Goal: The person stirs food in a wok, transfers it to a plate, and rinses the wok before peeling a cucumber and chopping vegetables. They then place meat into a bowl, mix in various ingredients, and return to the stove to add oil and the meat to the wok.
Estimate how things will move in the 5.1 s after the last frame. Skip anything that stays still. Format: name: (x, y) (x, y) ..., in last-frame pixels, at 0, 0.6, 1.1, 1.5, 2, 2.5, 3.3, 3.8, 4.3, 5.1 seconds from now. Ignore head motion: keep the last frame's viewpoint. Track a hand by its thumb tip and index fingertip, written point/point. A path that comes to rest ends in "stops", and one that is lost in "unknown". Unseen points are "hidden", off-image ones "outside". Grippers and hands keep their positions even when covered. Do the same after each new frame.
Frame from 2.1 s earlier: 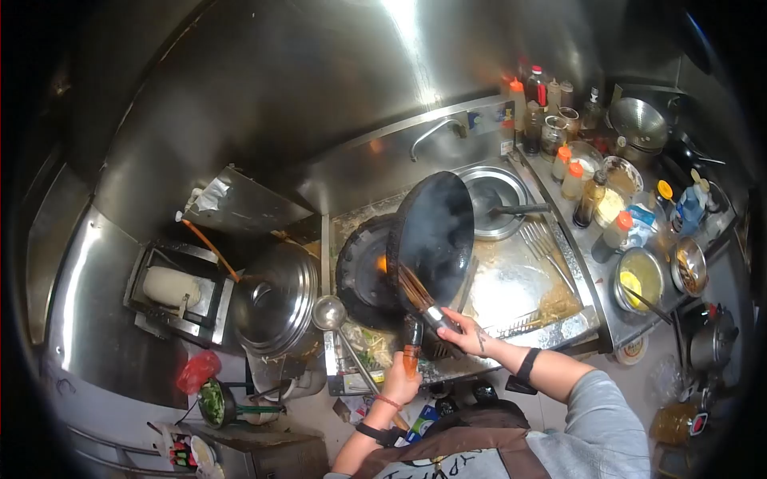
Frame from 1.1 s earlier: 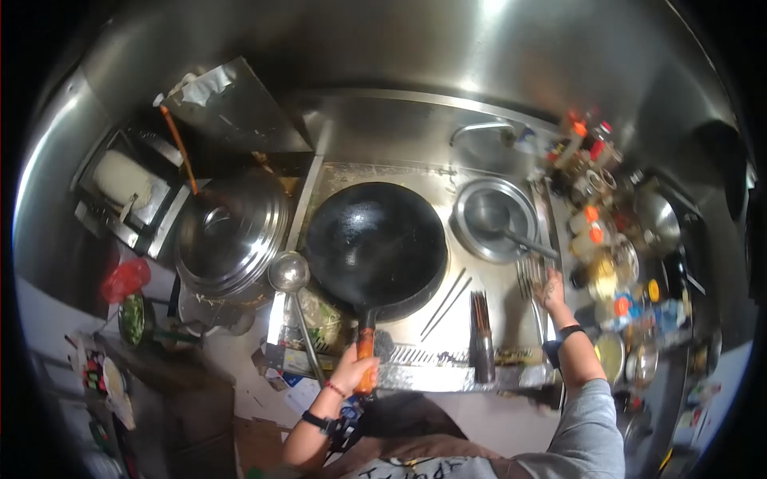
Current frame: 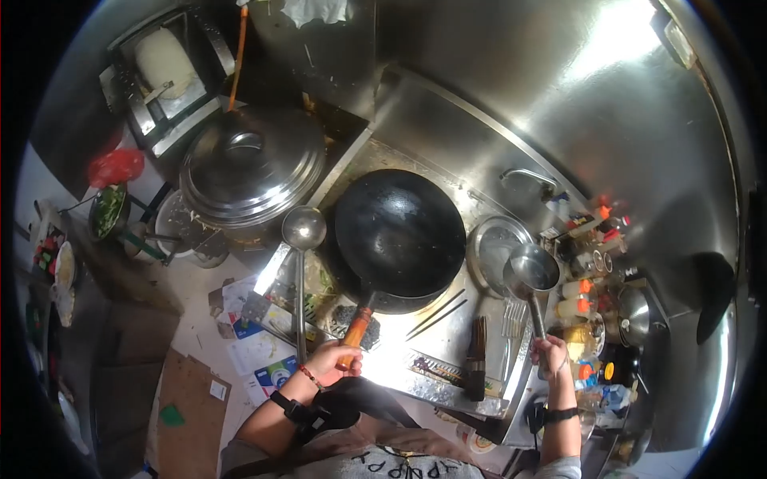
black wok with orange handle: (399, 235) (396, 232) (396, 233) (394, 234) (397, 234) (401, 233) (402, 232) (402, 234) (408, 233) (448, 245)
bamboo wok brush: (477, 357) (477, 357) (477, 357) (477, 357) (506, 326) (411, 280) (423, 267) (435, 253) (465, 297) (453, 340)
steel water scoop: (532, 271) (466, 261) (520, 251) (510, 261) (501, 252) stops
left hand: (358, 350)/(361, 351) (350, 343)/(349, 343) (349, 342)/(351, 341) (349, 341)/(351, 341) (350, 345)/(351, 344) (353, 345)/(350, 345) (353, 344)/(349, 346) (351, 343)/(355, 340) (381, 360)/(379, 354) (382, 371)/(383, 358)
right hand: (540, 340)/(537, 343) (481, 361)/(485, 354) (523, 320)/(521, 320) (527, 315)/(539, 303) (489, 368)/(513, 349) (433, 299)/(425, 275) (442, 284)/(441, 267) (461, 269)/(457, 252) (480, 326)/(483, 304) (446, 367)/(459, 353)

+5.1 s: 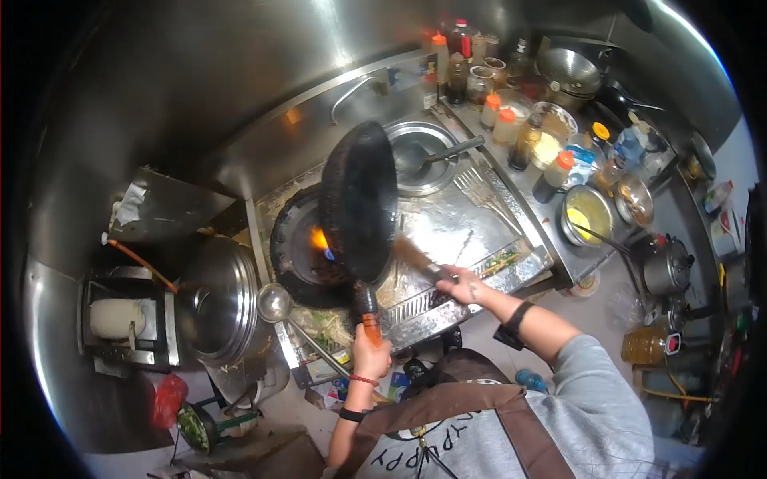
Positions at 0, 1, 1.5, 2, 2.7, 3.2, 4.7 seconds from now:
black wok with orange handle: (361, 204) (334, 210) (320, 210) stops
left hand: (385, 340)/(375, 332) (321, 344)/(310, 334) unknown
right hand: (439, 286)/(443, 263) (377, 382)/(376, 375) unknown

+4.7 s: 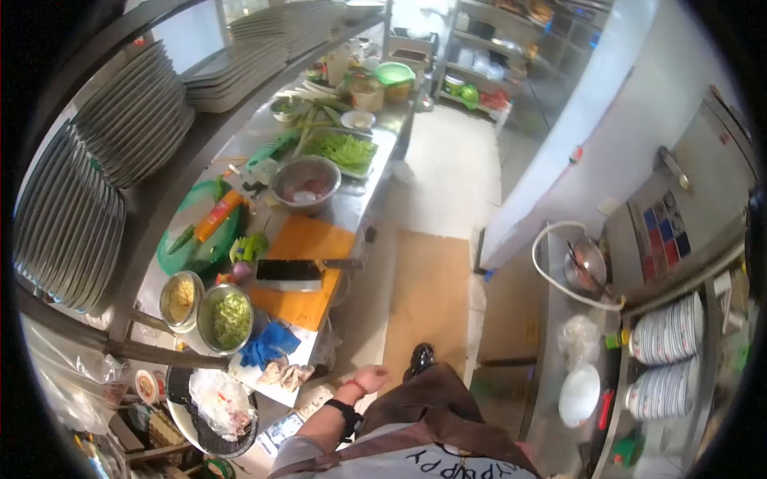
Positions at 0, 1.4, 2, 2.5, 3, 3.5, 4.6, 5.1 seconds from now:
long green cucumber: hidden hidden (356, 88) (374, 207) (364, 316) (320, 298) (314, 460) outside
cleaver with black handle: (290, 274) (290, 274) (290, 274) (290, 274) (287, 272) (318, 264) (286, 264) (286, 264)
thin cucumber end piece: hidden hidden hidden hidden hidden (286, 270) (306, 383) (195, 404)
left hand: (389, 377)/(386, 375) (337, 115)/(330, 119) (361, 91)/(347, 93) (393, 201)/(378, 212) (385, 310)/(371, 322) (338, 307)/(323, 309) (314, 458)/(305, 448) outside
right hand: (510, 447)/(512, 442) (507, 221)/(505, 220) (433, 122)/(429, 123) (407, 165)/(403, 168) (322, 262)/(316, 256) (352, 235)/(345, 230) (286, 407)/(272, 409) unknown

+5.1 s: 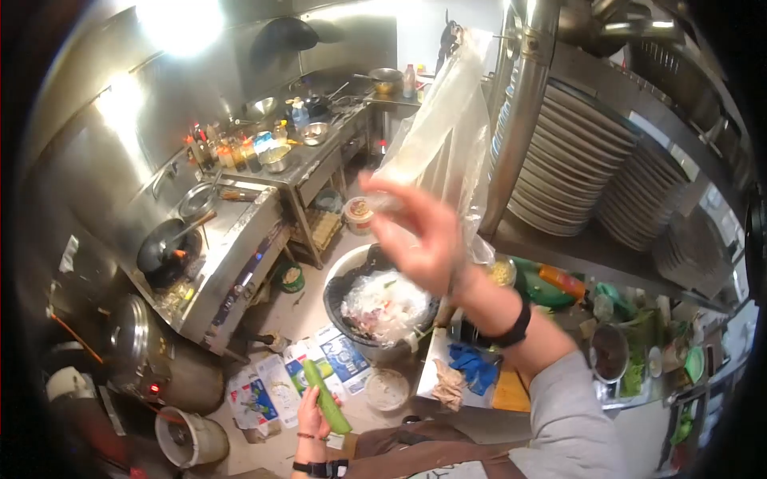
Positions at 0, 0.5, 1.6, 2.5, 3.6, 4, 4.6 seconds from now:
long green cucumber: (325, 398) (321, 323) (315, 269) (323, 270) (324, 285) (341, 337) (534, 410)
metal vegetable peeler: hidden hidden hidden (333, 240) (357, 271) (483, 389) hidden
left hand: (315, 387)/(320, 385) (316, 310)/(322, 310) (311, 253)/(332, 259) (319, 256)/(334, 253) (325, 267)/(338, 277) (345, 320)/(354, 330) (535, 406)/(537, 399)
right hand: (377, 225)/(373, 187) (392, 84)/(430, 58) (444, 9)/outside (332, 261)/(341, 250) (362, 285)/(374, 274) (473, 396)/(483, 399) (534, 419)/(535, 410)

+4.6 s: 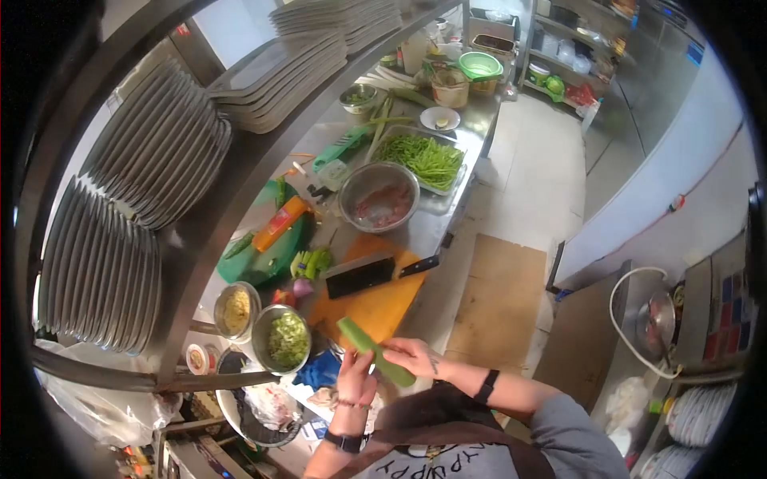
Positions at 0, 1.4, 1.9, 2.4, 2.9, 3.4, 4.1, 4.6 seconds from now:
long green cucumber: (375, 352) (416, 95) hidden hidden hidden hidden hidden hidden
steel bowl of raw meat: (379, 196) (379, 196) (379, 203) (401, 469) outside outside outside outside
left hand: (367, 354)/(363, 343) (415, 226)/(410, 229) (399, 230)/(393, 231) (446, 475)/(438, 474) outside outside outside outside
right hand: (384, 358)/(381, 343) (419, 99)/(412, 92) (430, 128)/(419, 123) (433, 340)/(421, 350) (350, 467)/(347, 470) outside outside outside

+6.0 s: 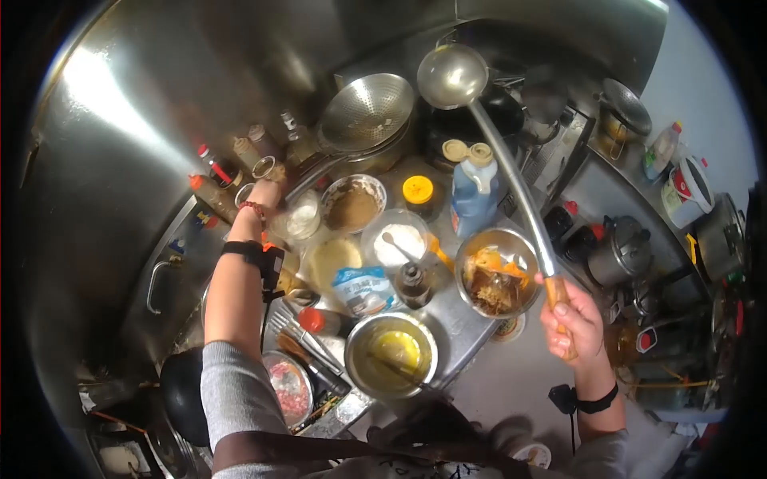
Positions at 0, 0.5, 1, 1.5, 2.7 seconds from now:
long steel ladle with wooden grip: (453, 77) (444, 83) (351, 133) (336, 134) (149, 376)
large perforated steel strainer: (367, 114) (355, 95) (285, 43) (298, 84) (181, 300)
left hand: (286, 180)/(285, 183) (340, 158)/(337, 161) (245, 165)/(251, 164) (285, 171)/(283, 174) (280, 423)/(287, 408)
right hand: (560, 307)/(543, 278) (513, 247)/(504, 232) (371, 170)/(371, 176) (398, 160)/(391, 171) (554, 460)/(550, 405)

